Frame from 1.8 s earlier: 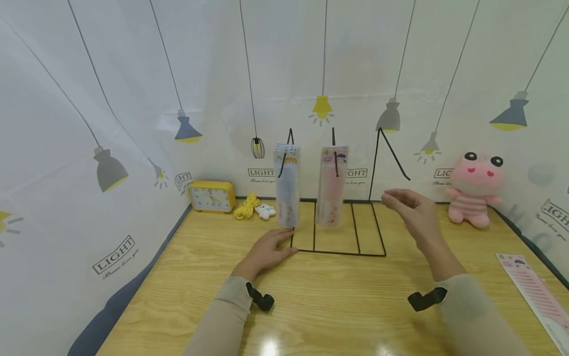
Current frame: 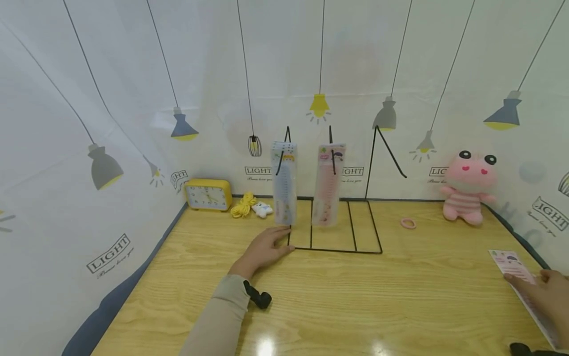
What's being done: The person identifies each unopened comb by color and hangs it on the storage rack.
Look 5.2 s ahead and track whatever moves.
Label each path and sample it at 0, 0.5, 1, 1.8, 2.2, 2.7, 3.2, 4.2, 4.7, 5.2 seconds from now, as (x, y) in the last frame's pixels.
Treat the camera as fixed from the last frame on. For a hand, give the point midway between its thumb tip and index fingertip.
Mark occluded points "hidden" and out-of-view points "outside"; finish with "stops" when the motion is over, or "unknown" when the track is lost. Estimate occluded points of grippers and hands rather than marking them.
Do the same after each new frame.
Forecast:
pink comb in clear packaging: (327, 186) (327, 186) (327, 186) (326, 186) (327, 185) (327, 185) (327, 198) (402, 217) (405, 217) (395, 196)
right hand: (518, 270) (514, 272) (477, 248) (334, 184) (336, 186) (348, 193) (330, 195) (403, 209) (407, 208) (395, 189)

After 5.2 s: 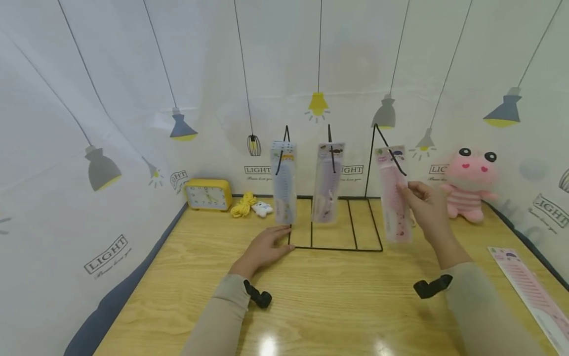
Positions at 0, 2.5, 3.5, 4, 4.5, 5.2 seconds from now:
pink comb in clear packaging: (395, 195) (382, 187) (382, 187) (382, 187) (382, 187) hidden
light pink comb in clear packaging: (532, 293) (540, 276) (415, 222) (406, 222) (396, 209) hidden
right hand: (395, 187) (524, 247) (410, 213) (400, 211) (393, 203) unknown

